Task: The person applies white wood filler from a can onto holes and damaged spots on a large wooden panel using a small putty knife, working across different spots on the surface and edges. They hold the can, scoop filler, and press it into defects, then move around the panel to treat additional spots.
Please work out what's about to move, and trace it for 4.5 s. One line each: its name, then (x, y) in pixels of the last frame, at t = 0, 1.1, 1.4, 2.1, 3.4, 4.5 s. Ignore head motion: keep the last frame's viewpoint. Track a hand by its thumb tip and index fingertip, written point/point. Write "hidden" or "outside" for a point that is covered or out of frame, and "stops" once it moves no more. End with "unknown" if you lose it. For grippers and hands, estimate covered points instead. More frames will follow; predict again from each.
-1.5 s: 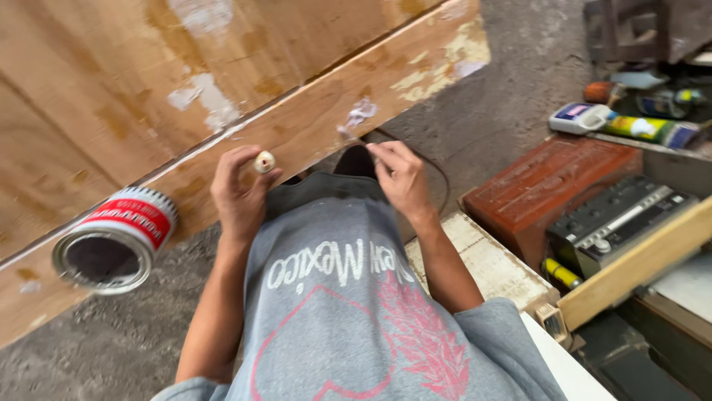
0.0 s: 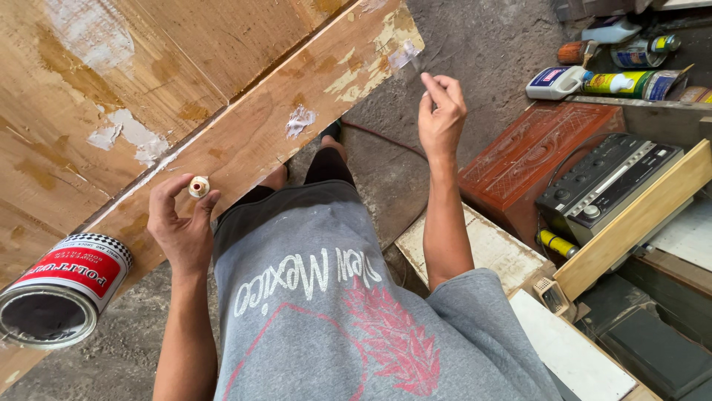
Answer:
small white hardener tube: (199, 186) (156, 169) (154, 162) (105, 160) outside outside
small putty knife: (418, 67) outside outside outside outside outside
left hand: (216, 193)/(191, 181) (187, 175)/(137, 157) (191, 169)/(122, 144) (162, 172)/(59, 135) outside outside
right hand: (428, 96)/(426, 75) (518, 18)/outside outside outside outside outside

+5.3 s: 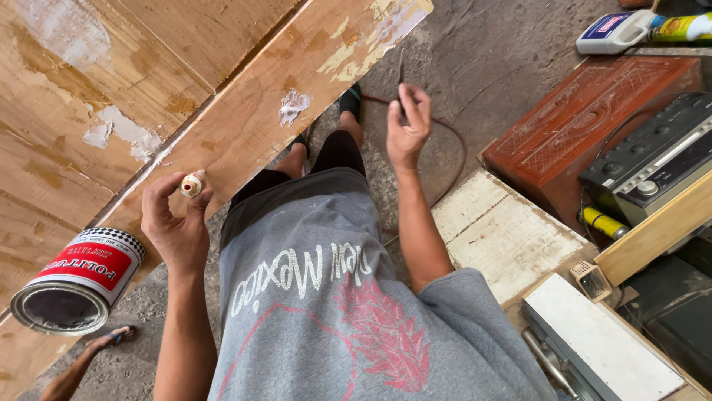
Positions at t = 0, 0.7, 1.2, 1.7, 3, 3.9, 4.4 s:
small white hardener tube: (192, 184) (185, 170) (181, 168) (179, 157) (162, 137) (150, 110) (158, 81)
small putty knife: (402, 80) (392, 58) (374, 56) (366, 53) (358, 44) (344, 40) (317, 11)
left hand: (206, 188)/(182, 179) (199, 174)/(174, 164) (198, 173)/(171, 160) (193, 163)/(167, 150) (182, 141)/(153, 129) (169, 119)/(138, 101) (178, 87)/(144, 70)
right hand: (392, 96)/(397, 74) (403, 92)/(397, 67) (365, 72)/(370, 48) (360, 66)/(365, 40) (380, 66)/(371, 37) (359, 59)/(355, 34) (347, 42)/(328, 10)

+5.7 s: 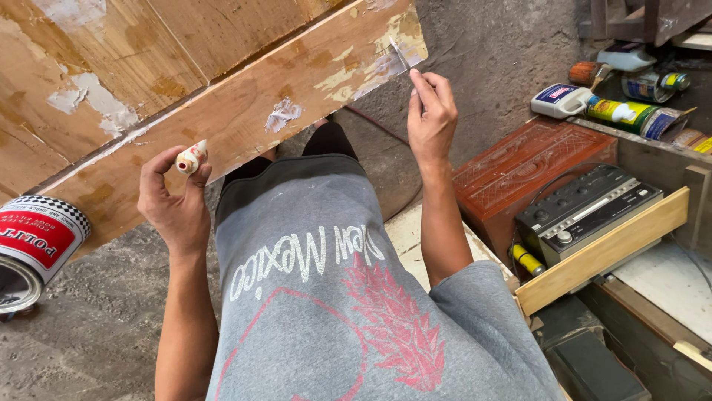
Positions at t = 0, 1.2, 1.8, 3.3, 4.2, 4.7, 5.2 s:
small white hardener tube: (191, 158) (218, 246) (242, 312) outside outside outside outside
small putty knife: (403, 60) (390, 152) (419, 189) (384, 309) outside (423, 385) (433, 371)
left hand: (206, 161)/(179, 151) (230, 243)/(205, 240) (255, 313)/(231, 315) outside outside outside outside
right hand: (415, 91)/(414, 69) (394, 176)/(387, 161) (432, 200)/(421, 195) (418, 300)/(398, 310) outside (434, 400)/(433, 393) (443, 374)/(441, 376)

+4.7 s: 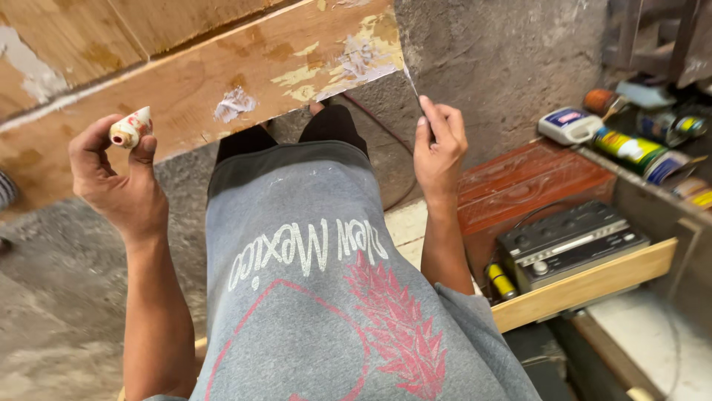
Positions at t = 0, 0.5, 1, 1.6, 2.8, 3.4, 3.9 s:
small white hardener tube: (131, 128) (160, 156) (169, 160) (176, 161) (178, 165) (186, 153) (183, 140)
small putty knife: (415, 91) (433, 61) (414, 13) (437, 5) (446, 10) (445, 4) (442, 33)
left hand: (153, 142)/(119, 130) (171, 158)/(148, 152) (189, 169)/(157, 166) (196, 169)/(164, 168) (198, 173)/(162, 170) (204, 159)/(169, 155) (202, 149)/(168, 145)
right hand: (424, 125)/(426, 102) (444, 77)/(443, 59) (426, 26)/(420, 12) (453, 13)/(446, 4) (479, 15)/(454, 9) (482, 11)/(458, 7) (475, 25)/(452, 22)

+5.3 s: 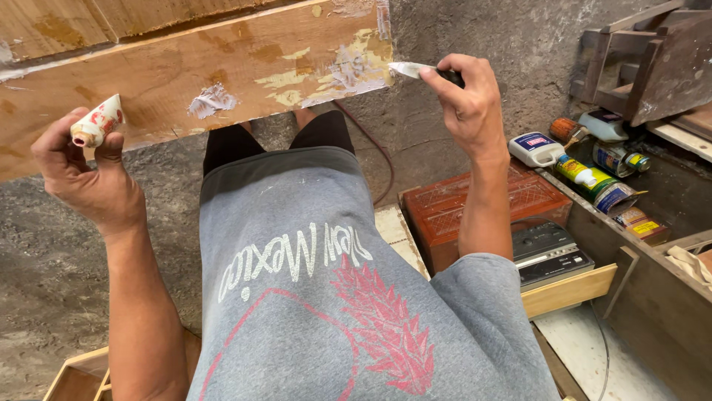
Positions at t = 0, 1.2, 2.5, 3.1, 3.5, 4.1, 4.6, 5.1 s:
small white hardener tube: (98, 121) (123, 111) outside outside outside outside outside outside
small putty knife: (419, 71) (448, 91) (293, 57) (259, 88) (372, 84) (288, 112) (69, 4) hidden
left hand: (118, 131)/(75, 122) (142, 121)/(104, 104) outside outside outside outside outside outside
right hand: (441, 90)/(424, 73) (449, 99)/(451, 89) (303, 93)/(300, 67) (277, 112)/(270, 89) (389, 112)/(384, 84) (336, 127)/(289, 119) outside unknown

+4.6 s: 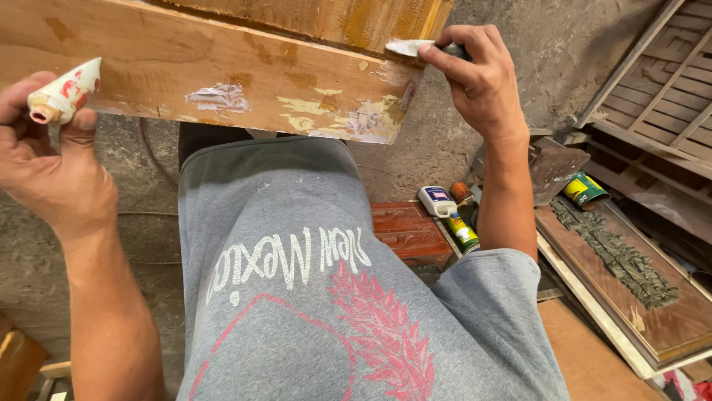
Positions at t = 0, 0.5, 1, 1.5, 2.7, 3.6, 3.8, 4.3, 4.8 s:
small white hardener tube: (67, 91) outside outside outside outside outside outside outside outside
small putty knife: (419, 49) outside outside outside outside outside outside outside (371, 14)
left hand: (101, 110)/(56, 87) outside outside outside outside outside (20, 16)/outside outside outside
right hand: (453, 65)/(425, 50) outside outside outside outside outside (416, 2)/outside (385, 39)/outside (373, 50)/(385, 13)

